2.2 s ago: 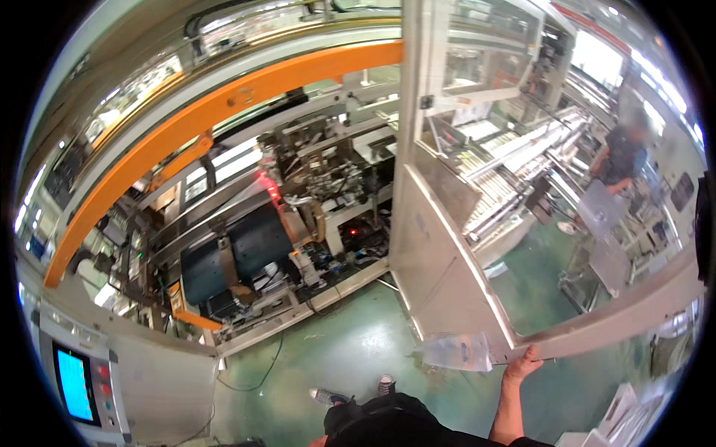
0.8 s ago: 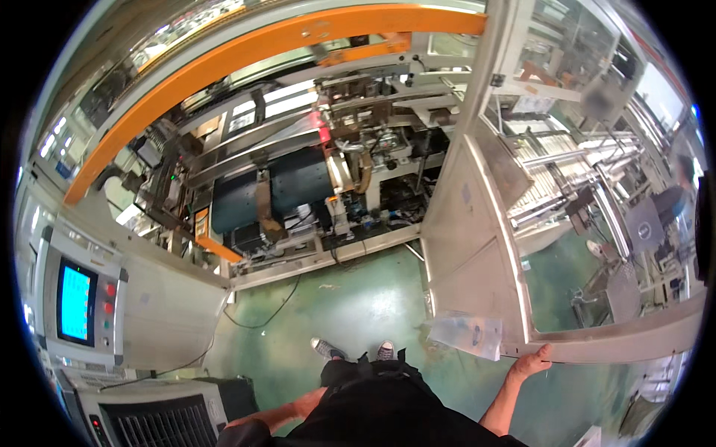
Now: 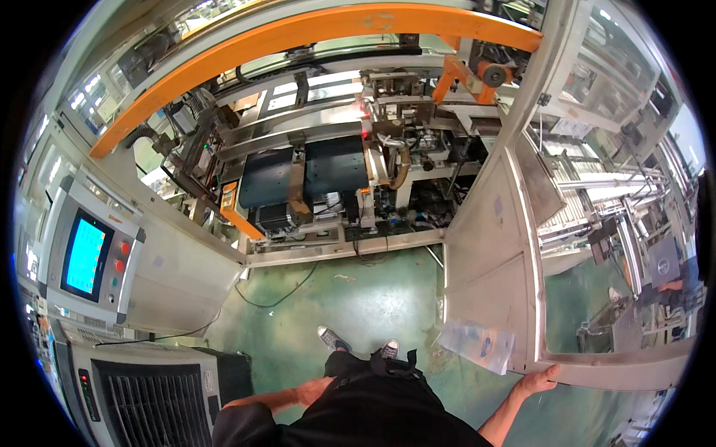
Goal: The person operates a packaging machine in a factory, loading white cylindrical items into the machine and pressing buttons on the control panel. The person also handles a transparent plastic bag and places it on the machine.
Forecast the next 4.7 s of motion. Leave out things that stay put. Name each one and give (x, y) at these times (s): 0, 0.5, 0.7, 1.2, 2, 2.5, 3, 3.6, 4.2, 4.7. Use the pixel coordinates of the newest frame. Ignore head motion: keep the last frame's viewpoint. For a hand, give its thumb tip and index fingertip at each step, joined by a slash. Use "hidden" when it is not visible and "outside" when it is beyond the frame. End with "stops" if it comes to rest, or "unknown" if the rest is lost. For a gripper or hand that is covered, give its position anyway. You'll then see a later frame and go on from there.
beige machine door with window: (546, 246) (541, 239) (544, 240) (545, 235) (540, 221) (541, 218) (544, 231) (544, 238) stops
right hand: (559, 363)/(553, 363) (560, 359)/(556, 363) (560, 358)/(556, 360) (550, 355)/(561, 351) (550, 346)/(559, 341) (550, 347)/(558, 341) (562, 360)/(560, 356) (558, 362)/(554, 364) stops

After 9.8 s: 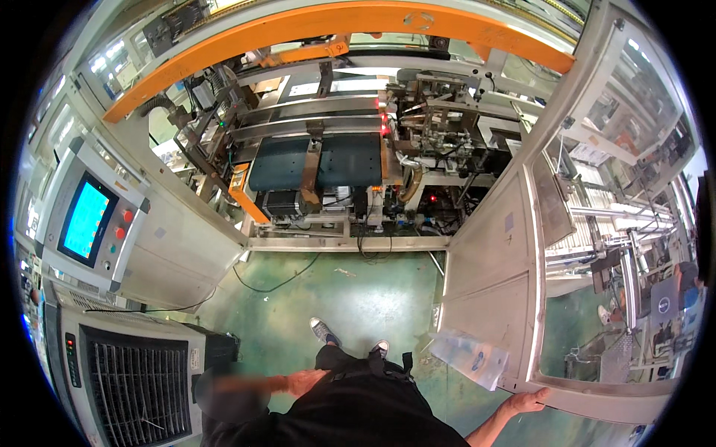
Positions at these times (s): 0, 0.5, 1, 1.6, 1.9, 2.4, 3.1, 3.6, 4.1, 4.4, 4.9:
translucent plastic bag with blue print: hidden hidden hidden hidden hidden hidden (351, 108) (351, 108) (351, 108) (369, 111) (381, 109)
left hand: (318, 395)/(330, 374) (321, 394)/(331, 373) (321, 392)/(331, 372) (315, 386)/(322, 370) (307, 395)/(317, 381) (361, 344)/(359, 330) (288, 377)/(290, 375) (298, 366)/(299, 364) (318, 355)/(315, 354) (342, 368)/(339, 368) (336, 357)/(333, 358)
right hand: (550, 385)/(545, 390) (549, 388)/(544, 390) (547, 390)/(542, 387) (540, 390)/(540, 385) (535, 391)/(538, 390) (545, 381)/(546, 377) (493, 384)/(492, 387) (346, 287)/(352, 280) (335, 116)/(338, 105) (341, 127)/(345, 125) (346, 119)/(349, 119)

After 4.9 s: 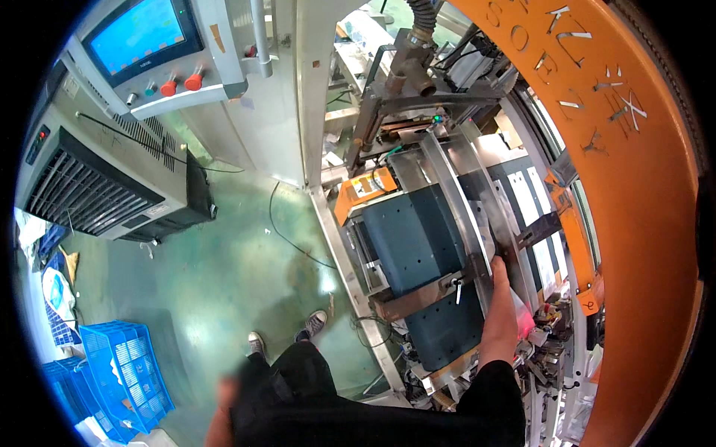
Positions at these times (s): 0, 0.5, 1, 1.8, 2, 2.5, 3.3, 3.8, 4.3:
translucent plastic bag with blue print: (515, 307) (387, 283) (333, 375) outside outside outside outside hidden outside
left hand: (235, 382)/(234, 377) (303, 329)/(303, 306) (297, 382)/(308, 376) outside outside outside outside outside outside
right hand: (492, 256)/(492, 258) (383, 323)/(389, 310) (323, 403)/(342, 372) outside unknown

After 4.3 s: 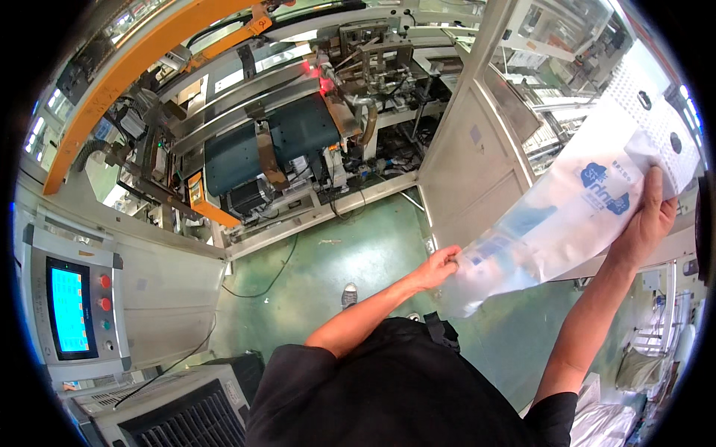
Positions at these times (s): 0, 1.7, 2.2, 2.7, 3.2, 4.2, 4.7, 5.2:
translucent plastic bag with blue print: (571, 212) (529, 157) (524, 166) (518, 167) (552, 188) (568, 221) (529, 149) (524, 151)
left hand: (456, 268)/(465, 263) (482, 228)/(462, 186) (430, 226)/(433, 217) (401, 240)/(406, 234) (413, 237)/(430, 245) (446, 274)/(449, 262) (411, 216)/(435, 214) (430, 219)/(437, 211)
right hand: (654, 174)/(653, 156) (589, 118)/(608, 110) (600, 115)/(621, 97) (622, 103)/(633, 85) (670, 104)/(671, 97) (672, 179)/(669, 159) unknown

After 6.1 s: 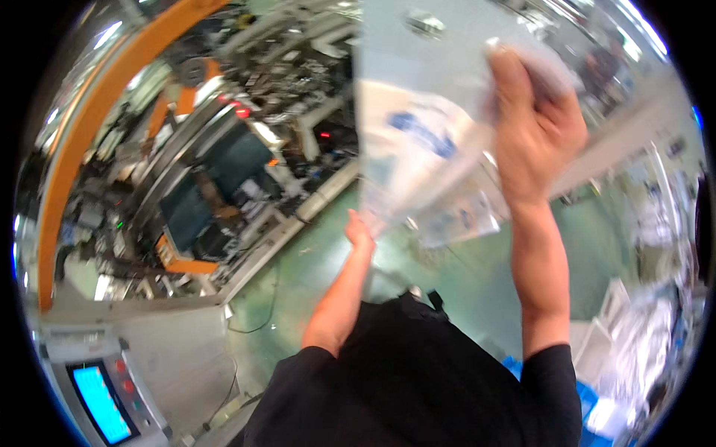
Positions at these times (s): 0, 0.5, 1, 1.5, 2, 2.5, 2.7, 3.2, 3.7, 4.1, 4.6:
translucent plastic bag with blue print: (420, 129) (393, 228) (403, 244) (440, 246) (467, 225) (464, 226) (467, 234) (455, 228) stops
left hand: (355, 211)/(368, 213) (347, 209)/(357, 207) (395, 238)/(399, 234) (443, 234)/(441, 231) (473, 206)/(469, 208) (475, 207)/(468, 210) (469, 212)/(464, 212) (385, 234)/(382, 230) (381, 239)/(376, 243) (352, 280)/(347, 283) (354, 290)/(352, 292)
right hand: (513, 69)/(507, 52) (408, 216)/(409, 215) (419, 240)/(420, 244) (466, 251)/(469, 257) (484, 234)/(482, 244) (486, 235)/(482, 244) (478, 245)/(478, 250) (440, 309)/(439, 311) (446, 307)/(445, 309) (465, 289)/(464, 290) (457, 281)/(456, 284)

